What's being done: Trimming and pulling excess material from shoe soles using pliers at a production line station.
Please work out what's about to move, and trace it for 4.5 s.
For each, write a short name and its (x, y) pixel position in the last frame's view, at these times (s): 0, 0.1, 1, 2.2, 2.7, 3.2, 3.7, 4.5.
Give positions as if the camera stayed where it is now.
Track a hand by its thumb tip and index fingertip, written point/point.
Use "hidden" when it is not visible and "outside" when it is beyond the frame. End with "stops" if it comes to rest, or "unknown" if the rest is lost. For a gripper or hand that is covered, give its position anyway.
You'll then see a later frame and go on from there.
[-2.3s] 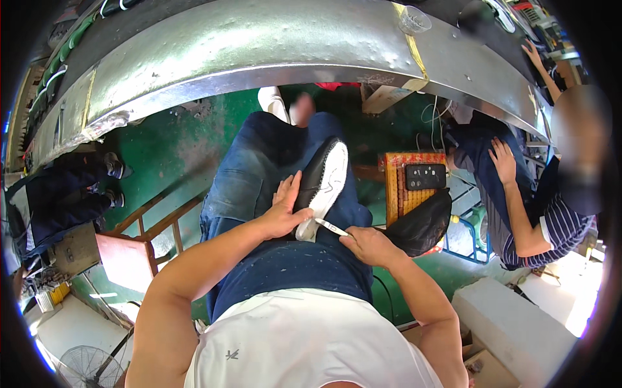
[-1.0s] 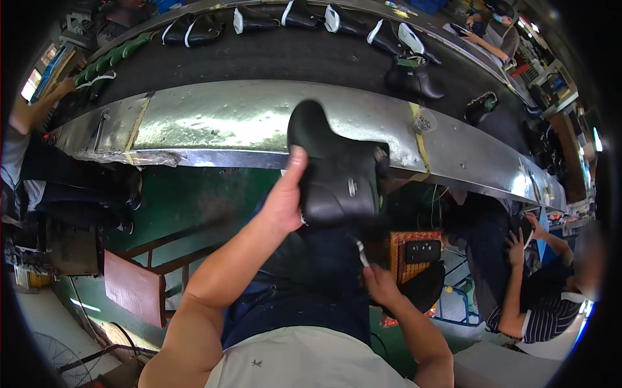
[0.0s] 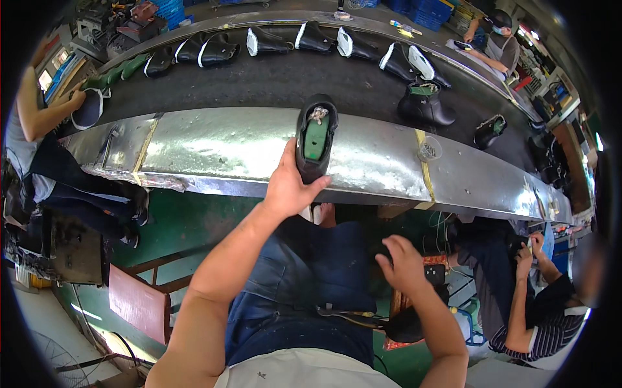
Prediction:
black ankle boot with white sole: (316, 138) (327, 125) (374, 92) stops
black ankle boot with white sole: (267, 43) (267, 43) (267, 43) (295, 138) (278, 151) (292, 272) (302, 284) (253, 278)
metal lasting pliers: (352, 316) (352, 316) (352, 316) (352, 316) (329, 309) (345, 303) (364, 294) (303, 277)
left hand: (324, 179)/(291, 137) (326, 163)/(302, 121) (266, 59)/(257, 60) (265, 164)/(275, 128) (252, 176)/(255, 132) (276, 305)/(262, 255) (332, 268)/(326, 250) (248, 255)/(249, 233)
right hand: (378, 259)/(386, 242) (383, 236)/(390, 218) (386, 191)/(399, 169) (379, 198)/(390, 182) (336, 328)/(345, 312) (350, 322)/(349, 313) (357, 317)/(354, 308) (283, 293)/(278, 292)

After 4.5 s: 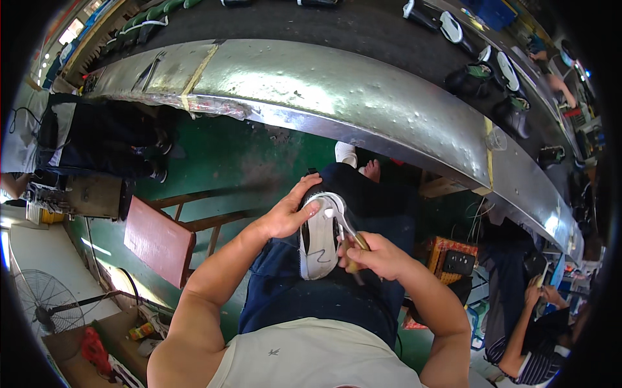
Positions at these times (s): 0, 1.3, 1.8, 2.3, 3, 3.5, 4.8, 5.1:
black ankle boot with white sole: (319, 231) (316, 225) (326, 225) (371, 244) (373, 248) (365, 237) (373, 242) (374, 242)
metal lasting pliers: (352, 238) (350, 204) (357, 237) (406, 240) (377, 262) (370, 262) (384, 237) (390, 230)
left hand: (317, 204)/(318, 180) (315, 201)/(316, 175) (309, 236)/(300, 213) (355, 257)/(361, 220) (361, 258)/(353, 232) (345, 230)/(344, 223) (363, 253)/(376, 237) (364, 256)/(376, 240)
right hand: (348, 252)/(339, 250) (346, 219)/(350, 222) (342, 236)/(347, 233) (393, 260)/(399, 256) (398, 282)/(398, 271) (376, 277)/(381, 267) (390, 244)/(395, 248) (396, 234)/(393, 251)

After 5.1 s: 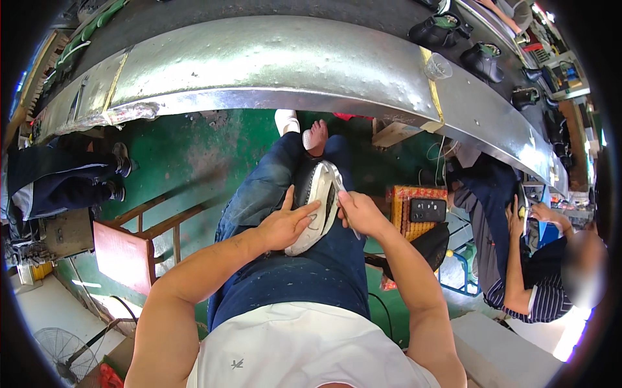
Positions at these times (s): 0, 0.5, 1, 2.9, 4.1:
black ankle boot with white sole: (315, 207) (315, 208) (318, 205) (333, 210) (320, 200)
metal lasting pliers: (339, 189) (329, 211) (349, 218) (348, 220) (343, 202)
left hand: (309, 223)/(319, 204) (308, 227)/(288, 190) (296, 243)/(298, 195) (311, 203)/(315, 193) (314, 199)/(303, 175)
right hand: (340, 192)/(342, 211) (331, 225)/(337, 233) (347, 230)/(343, 238) (359, 240)/(371, 240) (362, 216)/(359, 192)

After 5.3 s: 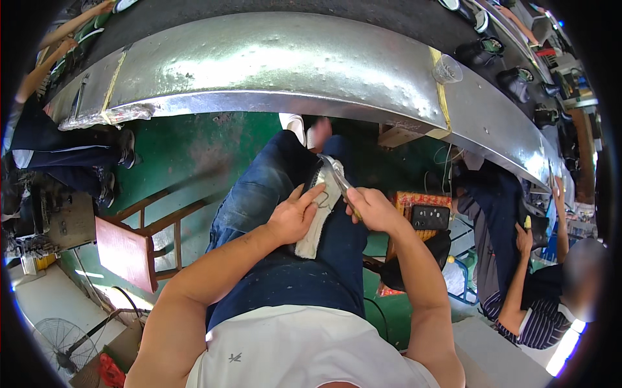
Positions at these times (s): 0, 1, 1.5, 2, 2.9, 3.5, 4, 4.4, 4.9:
black ankle boot with white sole: (317, 207) (318, 208) (316, 202) (239, 12) outside stops
black ankle boot with white sole: hidden hidden outside outside outside outside outside (228, 39) (278, 202)
metal lasting pliers: (343, 186) (333, 216) (367, 206) (376, 72) (378, 62) (374, 50) (376, 48) (379, 73) (359, 112)
left hand: (313, 205)/(321, 184) (309, 242)/(295, 197) (320, 185)/(312, 178) outside outside outside (222, 82)/(216, 63) outside/(257, 6) (228, 208)/(228, 165)
right hand: (346, 192)/(346, 209) (339, 235)/(345, 236) (371, 228)/(369, 229) (380, 91)/(400, 71) (385, 77)/(403, 60) (380, 68)/(396, 52) (381, 63)/(399, 51) (379, 96)/(400, 84) (342, 187)/(317, 186)

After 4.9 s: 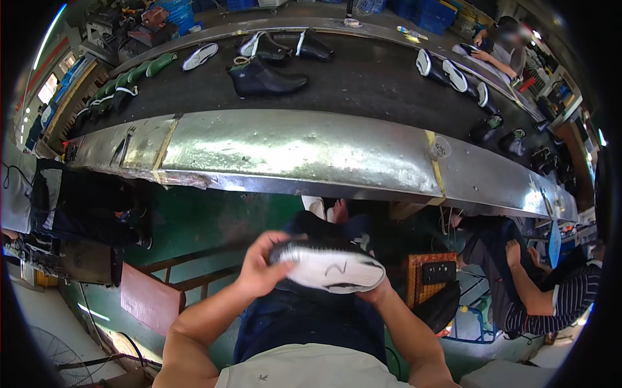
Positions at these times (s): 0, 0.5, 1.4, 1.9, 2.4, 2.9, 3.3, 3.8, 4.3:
black ankle boot with white sole: (326, 262) (340, 269) (272, 270) (272, 269) (272, 267) (276, 263) (300, 264) (348, 275) (321, 282)
metal lasting pliers: (380, 191) (364, 225) (298, 264) (300, 256) (304, 260) (307, 241) (330, 263) (374, 284) (389, 276)
left hand: (291, 265)/(288, 232) (354, 292)/(347, 243) (269, 242)/(270, 227) (271, 243)/(271, 227) (270, 241)/(272, 226) (274, 263)/(271, 250) (285, 280)/(288, 256) (342, 299)/(334, 261) (289, 301)/(313, 275)
right hand: (368, 253)/(348, 253) (356, 237)/(351, 244) (297, 283)/(295, 284) (302, 269)/(308, 265) (307, 276)/(314, 278) (296, 264)/(311, 260) (315, 280)/(318, 269) (361, 294)/(363, 279) (389, 294)/(389, 286)

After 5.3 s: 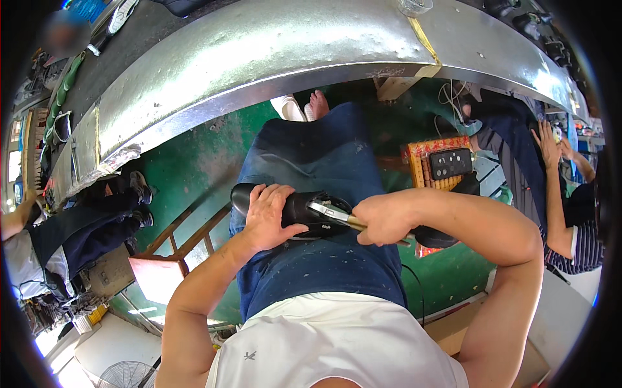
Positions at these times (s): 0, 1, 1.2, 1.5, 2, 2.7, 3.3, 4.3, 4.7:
black ankle boot with white sole: (296, 211) (330, 195) (328, 190) (323, 193) (318, 195) (319, 191) (319, 194) (300, 185) (340, 187)
metal lasting pliers: (340, 216) (402, 202) (386, 204) (350, 204) (327, 208) (348, 187) (332, 169) (388, 198) (381, 212)
left hand: (301, 228)/(293, 189) (306, 171)/(322, 183) (330, 220)/(298, 180) (325, 221)/(300, 175) (285, 189)/(299, 185) (312, 198)/(305, 172) (316, 210)/(316, 181) (304, 188)/(281, 148) (322, 161)/(327, 167)
right hand: (364, 243)/(377, 238) (398, 215)/(394, 217) (386, 229)/(385, 221) (372, 220)/(363, 191) (341, 229)/(346, 220) (360, 202)/(362, 188) (340, 184)/(350, 185) (384, 210)/(380, 212) (386, 238)/(384, 225)

